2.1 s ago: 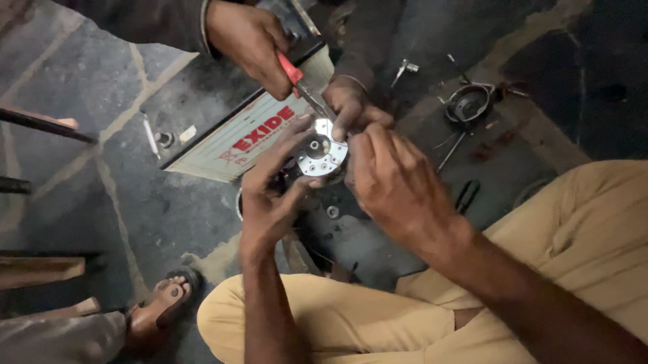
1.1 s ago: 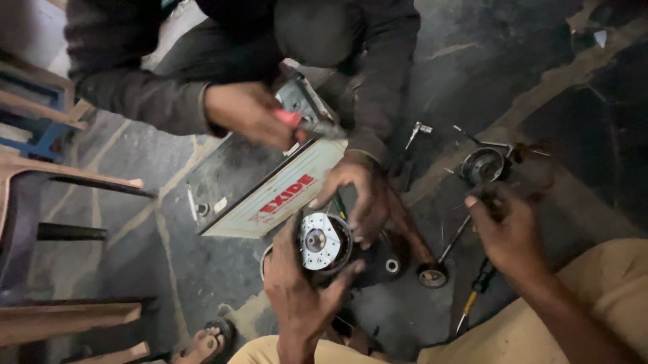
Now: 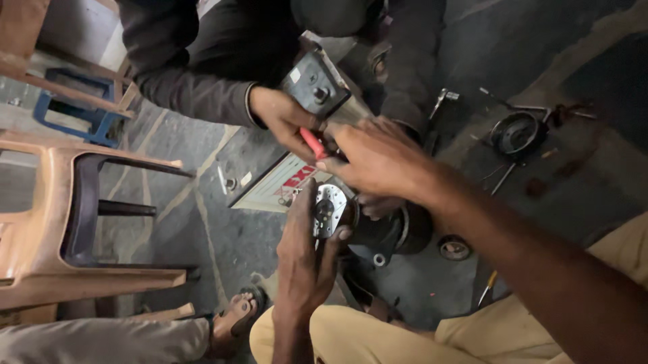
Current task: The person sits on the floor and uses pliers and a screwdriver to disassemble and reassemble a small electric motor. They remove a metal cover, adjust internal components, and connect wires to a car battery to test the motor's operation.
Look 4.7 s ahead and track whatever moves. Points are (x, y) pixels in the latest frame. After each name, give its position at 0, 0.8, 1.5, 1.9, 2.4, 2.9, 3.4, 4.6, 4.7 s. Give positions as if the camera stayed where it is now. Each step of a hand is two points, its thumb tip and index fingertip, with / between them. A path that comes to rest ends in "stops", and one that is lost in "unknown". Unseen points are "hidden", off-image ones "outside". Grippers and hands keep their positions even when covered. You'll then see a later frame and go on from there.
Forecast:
red-handled pliers: (316, 147) (457, 157) (457, 248) (414, 239) (406, 243) (397, 218) (399, 224) (423, 218) (422, 219)
left hand: (343, 231)/(307, 187) (334, 224)/(309, 185) (335, 228)/(316, 183) (339, 227)/(322, 179) (344, 224)/(326, 178) (345, 224)/(327, 176) (348, 222)/(327, 176) (346, 224)/(323, 177) (359, 221)/(323, 177)
right hand: (316, 173)/(334, 144) (501, 194)/(502, 164) (458, 238)/(443, 234) (418, 265)/(425, 249) (400, 261)/(435, 279) (458, 252)/(421, 197) (456, 257)/(418, 208) (425, 240)/(422, 212) (431, 240)/(425, 217)

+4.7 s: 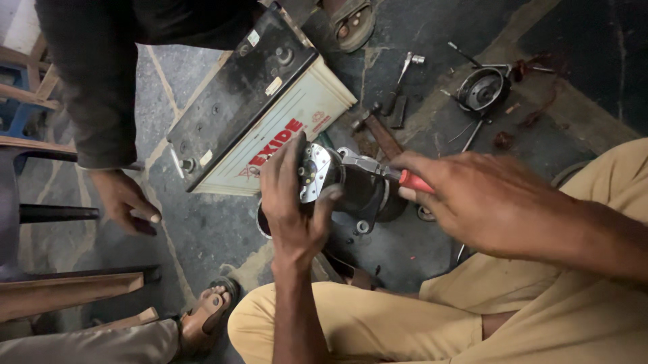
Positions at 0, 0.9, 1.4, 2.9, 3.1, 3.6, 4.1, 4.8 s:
black starter motor with silver end plate: (346, 186) (353, 185) (322, 178) hidden (335, 176) (329, 172) (344, 186) (340, 187)
red-handled pliers: (403, 178) (559, 123) (385, 171) (458, 200) (423, 209) (392, 163) (410, 225) (395, 240)
left hand: (340, 185)/(297, 142) (316, 206)/(281, 140) (348, 208)/(280, 155) unknown
right hand: (414, 197)/(405, 176) (549, 132)/(525, 123) (380, 179)/(377, 144) (479, 215)/(458, 203) (436, 213)/(426, 197) (385, 175)/(384, 169) (409, 254)/(403, 245) (389, 259)/(384, 239)

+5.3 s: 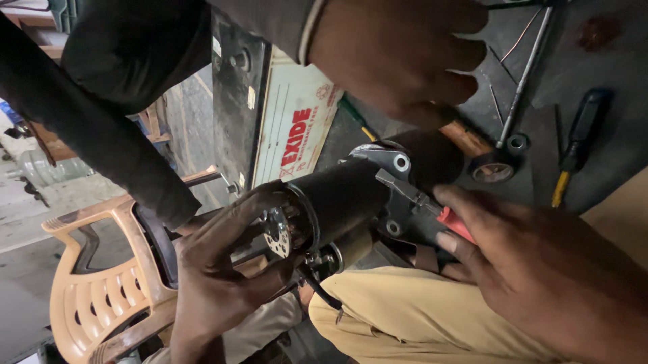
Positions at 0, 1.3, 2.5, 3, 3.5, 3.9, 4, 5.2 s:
black starter motor with silver end plate: (342, 200) (294, 231) (373, 171) (359, 192) (341, 194) (341, 194) (341, 194) (140, 336)
red-handled pliers: (446, 217) (499, 167) (477, 153) stops
left hand: (288, 264)/(265, 192) (300, 265)/(265, 202) (388, 199)/(415, 179) (400, 202)/(450, 182) (367, 199)/(383, 179) (354, 206)/(396, 186) (371, 205)/(443, 183) outside
right hand: (448, 248)/(445, 193) (535, 206)/(521, 155) (428, 76)/(420, 43) (400, 103)/(401, 51) (502, 85)/(495, 34) (445, 183)/(380, 87) (430, 184)/(352, 91) outside/(337, 131)

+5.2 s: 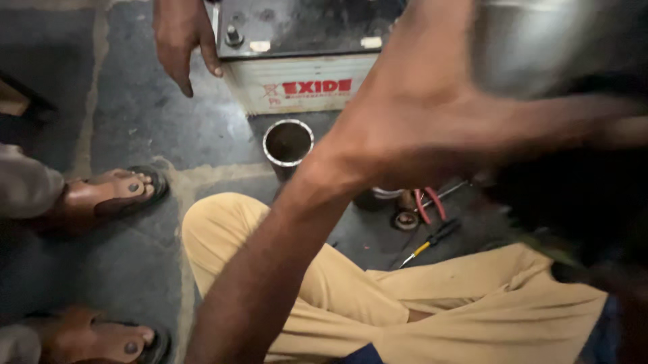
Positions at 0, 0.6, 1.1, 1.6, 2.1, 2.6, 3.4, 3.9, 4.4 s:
black starter motor with silver end plate: (562, 101) (584, 228) (537, 117) (443, 165) (412, 158) (393, 153) (404, 146) (404, 151) (400, 151)
left hand: (527, 161)/outside (539, 149)/(568, 66) (580, 104)/(569, 34) (410, 122)/(390, 125) (356, 141)/(393, 166) (331, 148)/(327, 143) (393, 176)/(402, 109) (353, 185)/(374, 141) (360, 190)/(371, 146)
right hand: (516, 246)/(566, 136) (507, 244)/(552, 138) (495, 227)/(530, 132) (486, 176)/(462, 127) (442, 122)/(416, 149) (386, 181)/(407, 130) (424, 175)/(438, 131) (394, 182)/(431, 124) (392, 187)/(415, 120)

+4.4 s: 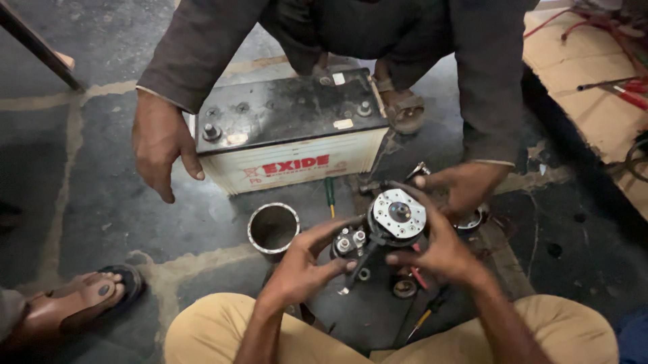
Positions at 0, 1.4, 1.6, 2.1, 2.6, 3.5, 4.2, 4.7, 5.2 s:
black starter motor with silver end plate: (387, 224) (393, 225) (391, 224) (375, 238) (387, 231) (383, 232) (377, 232) (384, 231) (391, 229)
black metal end cover with long bolts: (468, 217) (468, 217) (468, 217) (468, 217) (468, 217) (468, 217) (466, 228) (596, 259) (582, 232)
left hand: (352, 269)/(357, 221) (370, 235)/(358, 214) (368, 224)/(357, 206) (349, 227)/(351, 222) (358, 242)/(358, 225) (362, 225)/(363, 186) (340, 217)/(340, 189) (354, 236)/(353, 205) (352, 236)/(365, 214)
right hand: (384, 260)/(396, 191) (416, 244)/(402, 188) (412, 244)/(411, 190) (373, 247)/(380, 229) (403, 246)/(410, 206) (509, 203)/(500, 197) (439, 227)/(459, 192) (571, 253)/(591, 259) (597, 228)/(631, 170)

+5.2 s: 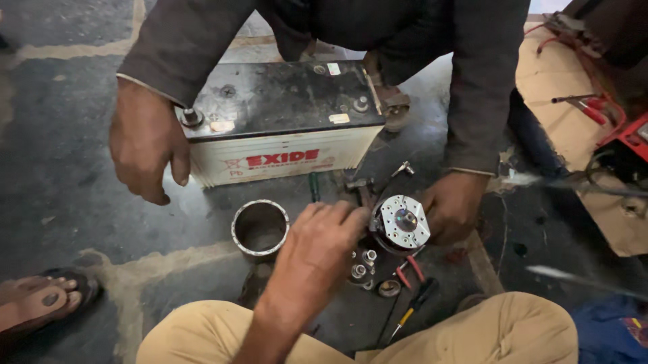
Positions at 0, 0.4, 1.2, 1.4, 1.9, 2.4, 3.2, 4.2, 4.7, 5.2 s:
black starter motor with silver end plate: (391, 233) (392, 230) (395, 231) (397, 229) (393, 230) (386, 262) (367, 233) (363, 245) stops
black metal end cover with long bolts: (554, 236) (558, 193) (472, 205) (471, 204) (547, 198) (602, 315) (168, 171) (213, 174) (270, 187) (270, 187)
left hand: (349, 238)/(365, 215) (363, 239)/(367, 215) (365, 240)/(367, 217) (357, 244)/(357, 225) (333, 236)/(328, 209) (331, 316)/(311, 191) (114, 191)/(171, 141) (194, 179)/(215, 141) (310, 241)/(291, 197) (348, 240)/(346, 211)
right hand: (571, 233)/(602, 181) (561, 245)/(522, 136) (504, 255)/(430, 156) (499, 254)/(425, 156) (529, 241)/(490, 119) outside/(551, 122) (370, 203)/(348, 158) (491, 206)/(460, 185) (465, 239)/(452, 178) (431, 256)/(452, 193)

